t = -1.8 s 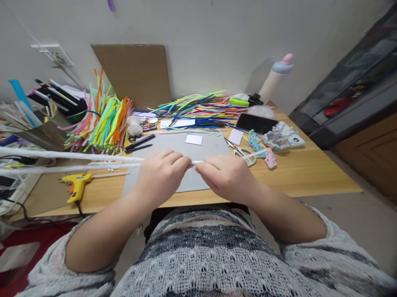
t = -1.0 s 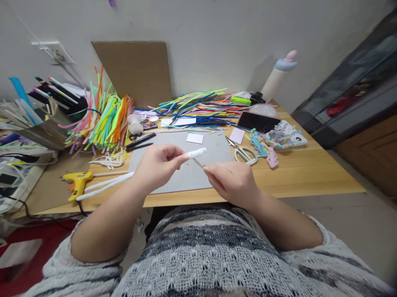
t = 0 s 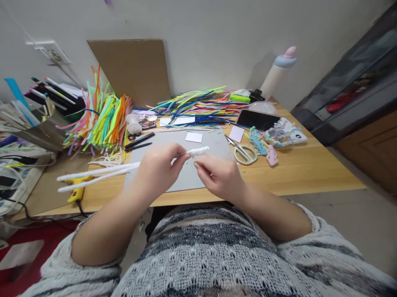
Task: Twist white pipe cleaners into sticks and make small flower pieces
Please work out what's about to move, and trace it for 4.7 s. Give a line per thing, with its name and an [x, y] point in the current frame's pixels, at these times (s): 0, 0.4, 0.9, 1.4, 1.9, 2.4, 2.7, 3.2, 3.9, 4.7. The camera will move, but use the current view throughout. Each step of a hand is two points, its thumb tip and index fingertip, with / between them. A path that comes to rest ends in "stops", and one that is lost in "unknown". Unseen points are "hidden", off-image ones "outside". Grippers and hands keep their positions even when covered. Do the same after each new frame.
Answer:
twisted white pipe cleaner stick: [138, 166] [135, 157] [132, 162] [143, 170] [138, 168] [135, 160] [142, 167] [134, 158] [147, 169] [137, 171]
left hand: [187, 156]/[183, 157] [192, 171]/[191, 171] [185, 156]/[185, 156] [187, 158]/[190, 157] [188, 158]/[187, 158] [193, 175]/[194, 176] [188, 159]/[188, 159] [193, 172]/[191, 173] [195, 172]/[194, 173] [188, 160]/[187, 160]
right hand: [199, 168]/[196, 171] [199, 164]/[199, 167] [198, 172]/[195, 177] [203, 169]/[200, 171] [204, 172]/[201, 173] [204, 169]/[203, 172] [197, 166]/[192, 167] [203, 164]/[203, 167] [202, 162]/[196, 164] [208, 178]/[204, 177]

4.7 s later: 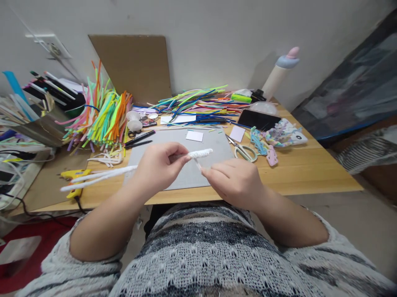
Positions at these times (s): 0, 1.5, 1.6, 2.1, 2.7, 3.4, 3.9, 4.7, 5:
twisted white pipe cleaner stick: [138, 167] [142, 161] [139, 164] [141, 156] [126, 165] [142, 175] [126, 174] [151, 166] [157, 166]
left hand: [190, 158]/[188, 158] [193, 164]/[190, 165] [190, 157]/[186, 159] [198, 174]/[194, 173] [187, 162]/[187, 163] [189, 157]/[191, 156] [188, 166]/[188, 170] [192, 164]/[194, 158] [196, 162]/[193, 165]
right hand: [209, 176]/[205, 176] [198, 167]/[198, 170] [197, 169]/[195, 172] [201, 167]/[199, 169] [200, 168]/[199, 170] [195, 167]/[192, 170] [198, 171]/[194, 173] [194, 157]/[195, 159] [198, 158]/[197, 162]

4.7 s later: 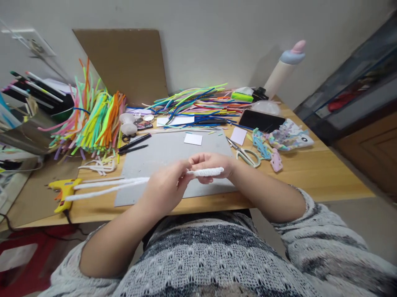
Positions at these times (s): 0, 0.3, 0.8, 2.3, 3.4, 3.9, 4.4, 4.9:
twisted white pipe cleaner stick: [144, 181] [152, 178] [164, 175] [164, 182] [173, 182] [180, 173] [195, 161] [190, 165]
left hand: [191, 176]/[192, 170] [195, 172]/[192, 174] [189, 149]/[186, 146] [181, 149]/[181, 150] [184, 146]/[183, 149] [192, 157]/[194, 154] [183, 184]/[190, 182] [169, 186]/[179, 195]
right hand: [193, 169]/[194, 170] [197, 167]/[196, 172] [187, 140]/[189, 144] [183, 155]/[176, 155] [180, 145]/[179, 152] [198, 135]/[196, 137] [216, 125]/[214, 127] [211, 128]/[209, 130]

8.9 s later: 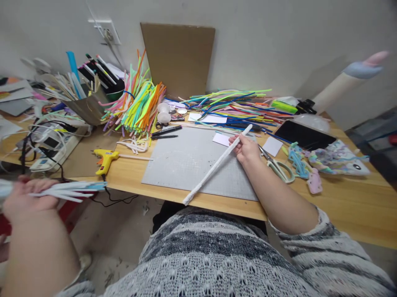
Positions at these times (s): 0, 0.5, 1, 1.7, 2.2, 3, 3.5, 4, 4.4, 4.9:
twisted white pipe cleaner stick: [218, 163] [214, 165] [214, 166] [218, 162] [219, 159] [220, 151] [219, 151] [210, 153] stops
bundle of white and blue pipe cleaners: hidden [171, 133] [194, 120] [211, 118] [224, 127] [213, 124] [213, 124] [220, 126] stops
light blue pipe cleaners: hidden hidden hidden hidden hidden [233, 117] [233, 117] [226, 117] [220, 117] [217, 115]
right hand: [239, 135]/[237, 135] [238, 135]/[236, 135] [237, 133]/[235, 135] [241, 129]/[239, 130] [243, 125]/[242, 126] [252, 125]/[251, 125] [253, 129]/[249, 130] [242, 132]/[237, 133] stops

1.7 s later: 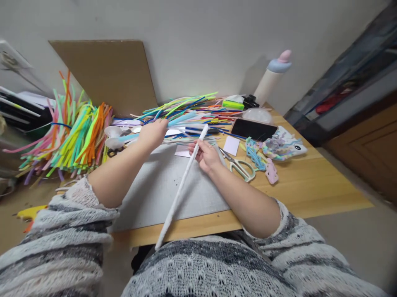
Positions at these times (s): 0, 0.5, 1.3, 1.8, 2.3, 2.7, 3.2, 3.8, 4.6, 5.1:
twisted white pipe cleaner stick: [184, 181] [181, 180] [184, 168] [182, 168] [173, 174] [173, 174] [172, 174] [170, 176] [164, 188] [171, 182]
bundle of white and blue pipe cleaners: [164, 137] [177, 145] [172, 139] [172, 140] [179, 140] [176, 140] stops
light blue pipe cleaners: hidden hidden [184, 133] [184, 133] [180, 133] [174, 134] [171, 132] [163, 113] [169, 124] [169, 124]
left hand: [167, 130]/[167, 126] [185, 154]/[185, 152] [150, 139]/[150, 139] [163, 139]/[159, 130] [178, 138]/[177, 132] [178, 139]/[182, 137] [176, 133]/[177, 131] [173, 118]/[175, 114] [189, 152]/[188, 153] [188, 163]/[188, 159]
right hand: [197, 141]/[195, 143] [196, 138]/[194, 141] [206, 134]/[205, 135] [208, 139]/[205, 139] [198, 144]/[195, 145] [198, 142]/[197, 144] [198, 142]/[197, 144] [198, 142]/[197, 144] [185, 152]/[184, 161] [179, 160]/[181, 169]

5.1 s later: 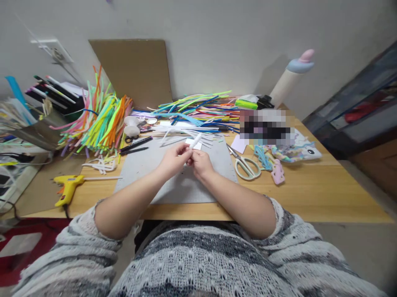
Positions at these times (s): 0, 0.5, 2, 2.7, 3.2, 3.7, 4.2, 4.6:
twisted white pipe cleaner stick: [177, 167] [179, 171] [189, 167] [188, 167] [189, 167] [188, 168] [182, 168] [174, 166]
bundle of white pipe cleaners: hidden hidden hidden [39, 264] [39, 264] [133, 166] [174, 124] [180, 124]
left hand: [194, 152]/[194, 149] [178, 180]/[179, 186] [164, 197]/[172, 199] [133, 208]/[140, 204] unknown
right hand: [187, 148]/[187, 157] [193, 143]/[191, 145] [212, 130]/[211, 134] [206, 134]/[205, 138] [205, 136]/[204, 139] [205, 137]/[203, 140] [206, 137]/[205, 140] [200, 139]/[200, 143]

